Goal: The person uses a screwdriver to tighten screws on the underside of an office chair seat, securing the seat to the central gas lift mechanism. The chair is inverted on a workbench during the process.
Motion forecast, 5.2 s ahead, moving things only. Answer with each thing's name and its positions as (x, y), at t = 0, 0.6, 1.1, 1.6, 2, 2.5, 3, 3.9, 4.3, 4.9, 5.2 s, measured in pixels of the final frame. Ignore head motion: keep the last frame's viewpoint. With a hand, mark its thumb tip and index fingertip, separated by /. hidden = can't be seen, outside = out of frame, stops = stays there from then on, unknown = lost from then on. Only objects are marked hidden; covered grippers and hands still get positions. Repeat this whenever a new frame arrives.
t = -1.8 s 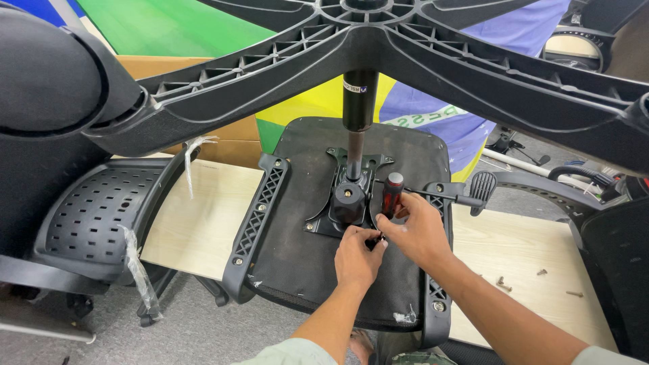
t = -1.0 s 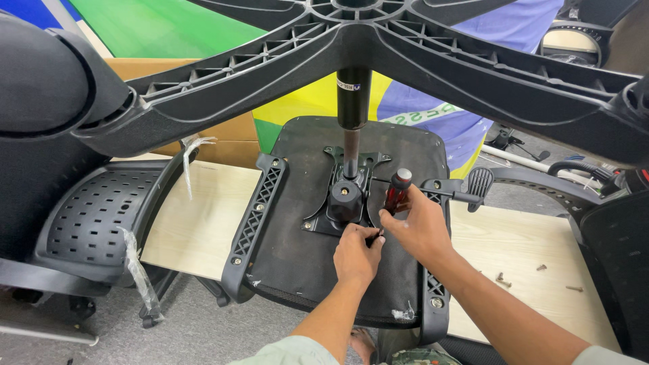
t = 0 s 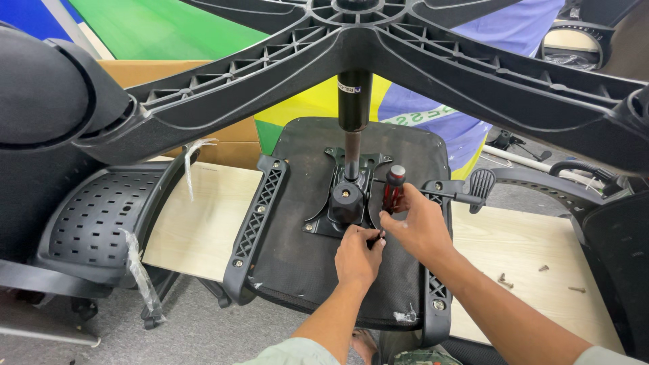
red and black screwdriver: (391, 197) (395, 197) (398, 196) (398, 196) (393, 195) (390, 201) (384, 198) (399, 198) (408, 199) (388, 197) (383, 199)
right hand: (383, 215)/(393, 198) (385, 212)/(391, 192) (386, 211)/(401, 177) (387, 207)/(396, 182) (382, 210)/(395, 178) (381, 219)/(386, 188) (373, 217)/(389, 205) (373, 207)/(405, 209) (384, 214)/(392, 200) (378, 220)/(383, 206) (371, 216)/(382, 201)

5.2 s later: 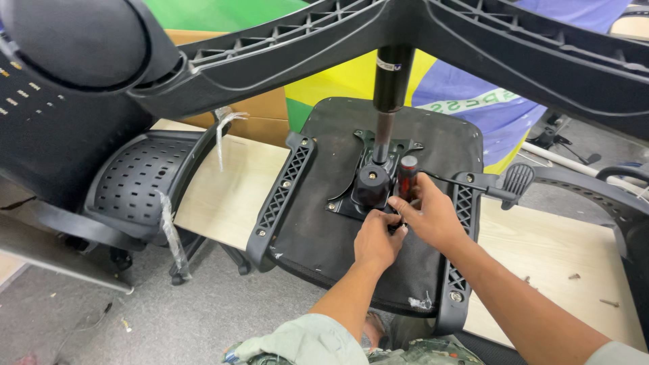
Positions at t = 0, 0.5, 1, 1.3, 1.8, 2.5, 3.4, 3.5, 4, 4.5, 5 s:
red and black screwdriver: (406, 186) (396, 187) (403, 187) (414, 185) (425, 180) (446, 183) (441, 179) (438, 177) (436, 175) (435, 173) (431, 179)
left hand: (406, 230)/(399, 222) (413, 241)/(401, 225) (413, 246)/(402, 218) (413, 247)/(406, 219) (413, 247)/(409, 220) (413, 247)/(411, 220) (412, 245)/(410, 218) stops
right hand: (391, 201)/(404, 187) (399, 203)/(391, 197) (398, 204)/(406, 191) (404, 200)/(413, 194) (414, 198)/(428, 179) (424, 192)/(435, 190) (424, 192)/(436, 184) (420, 191)/(433, 178) (427, 192)/(436, 172) (422, 188)/(441, 172) (412, 190)/(431, 189)

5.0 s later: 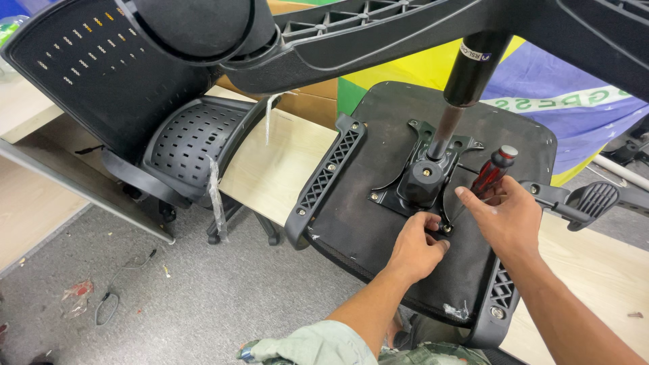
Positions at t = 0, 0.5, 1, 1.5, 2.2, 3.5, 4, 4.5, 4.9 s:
left hand: (447, 246)/(440, 221) (466, 255)/(455, 224) (463, 262)/(449, 225) (460, 270)/(448, 232) (459, 270)/(448, 237) (456, 271)/(454, 247) stops
right hand: (460, 193)/(481, 194) (452, 193)/(473, 186) (466, 198)/(472, 177) (463, 199)/(476, 176) (461, 199)/(474, 178) (464, 199)/(481, 194) (467, 200)/(476, 184) (473, 203)/(478, 181) (465, 200)/(482, 186)

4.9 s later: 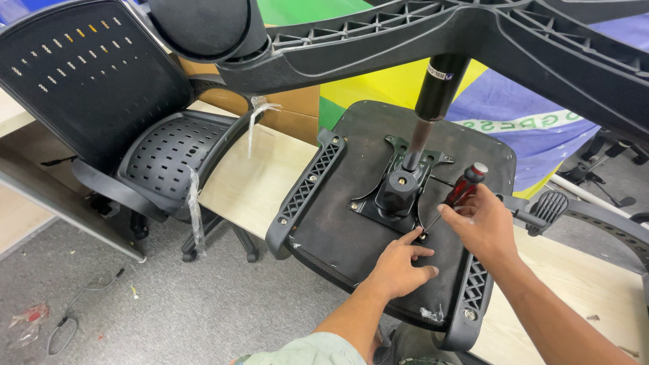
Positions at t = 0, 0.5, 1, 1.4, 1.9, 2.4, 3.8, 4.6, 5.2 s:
right hand: (442, 210)/(457, 197) (453, 214)/(454, 193) (446, 212)/(452, 196) (447, 213)/(453, 196) (445, 210)/(457, 203) (452, 210)/(456, 193) (445, 211)/(453, 196) (443, 212)/(466, 199) (438, 207)/(468, 158)

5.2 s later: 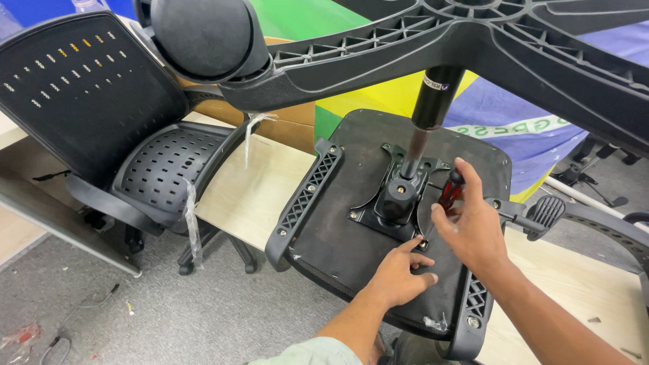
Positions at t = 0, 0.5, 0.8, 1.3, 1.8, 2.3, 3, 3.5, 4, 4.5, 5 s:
red and black screwdriver: (447, 197) (434, 201) (440, 201) (428, 208) (433, 203) (444, 205) (435, 209) (440, 208) (444, 204) (446, 204) (437, 204)
left hand: (434, 282)/(431, 266) (432, 281)/(430, 265) (431, 279)/(429, 265) (430, 277)/(428, 265) (425, 275)/(426, 264) (423, 275)/(425, 265) (424, 258)/(422, 247) (417, 253)/(415, 247) (415, 256)/(415, 251) stops
right hand: (437, 213)/(464, 164) (440, 189)/(442, 163) (442, 186)/(458, 170) (421, 180)/(446, 201) (445, 170)/(454, 177) (463, 157)/(445, 180) (437, 179)/(458, 168) (428, 228)/(453, 170) (432, 221)/(466, 164) (434, 222)/(464, 164) (428, 223)/(451, 166)

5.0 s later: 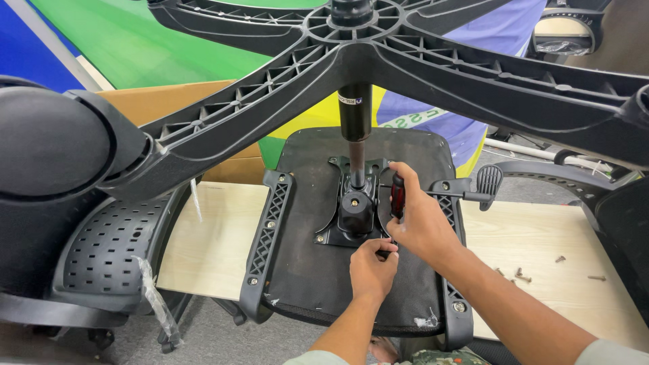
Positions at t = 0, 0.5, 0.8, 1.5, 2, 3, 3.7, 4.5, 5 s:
red and black screwdriver: (396, 202) (394, 201) (402, 199) (408, 198) (409, 199) (412, 195) (406, 202) (404, 208) (406, 223)
left hand: (394, 256)/(395, 252) (395, 256)/(396, 251) (394, 256)/(395, 251) (395, 257)/(396, 253) (397, 258)/(397, 253) (409, 255)/(407, 252) (408, 253)/(406, 249) (405, 241)/(395, 239) (400, 240)/(394, 241)
right hand: (395, 222)/(397, 163) (396, 222)/(395, 162) (403, 218)/(408, 162) (398, 217)/(409, 160) (426, 185)/(413, 155) (403, 177)/(421, 173) (401, 204)/(420, 185) (391, 203)/(396, 203) (392, 233)/(393, 224)

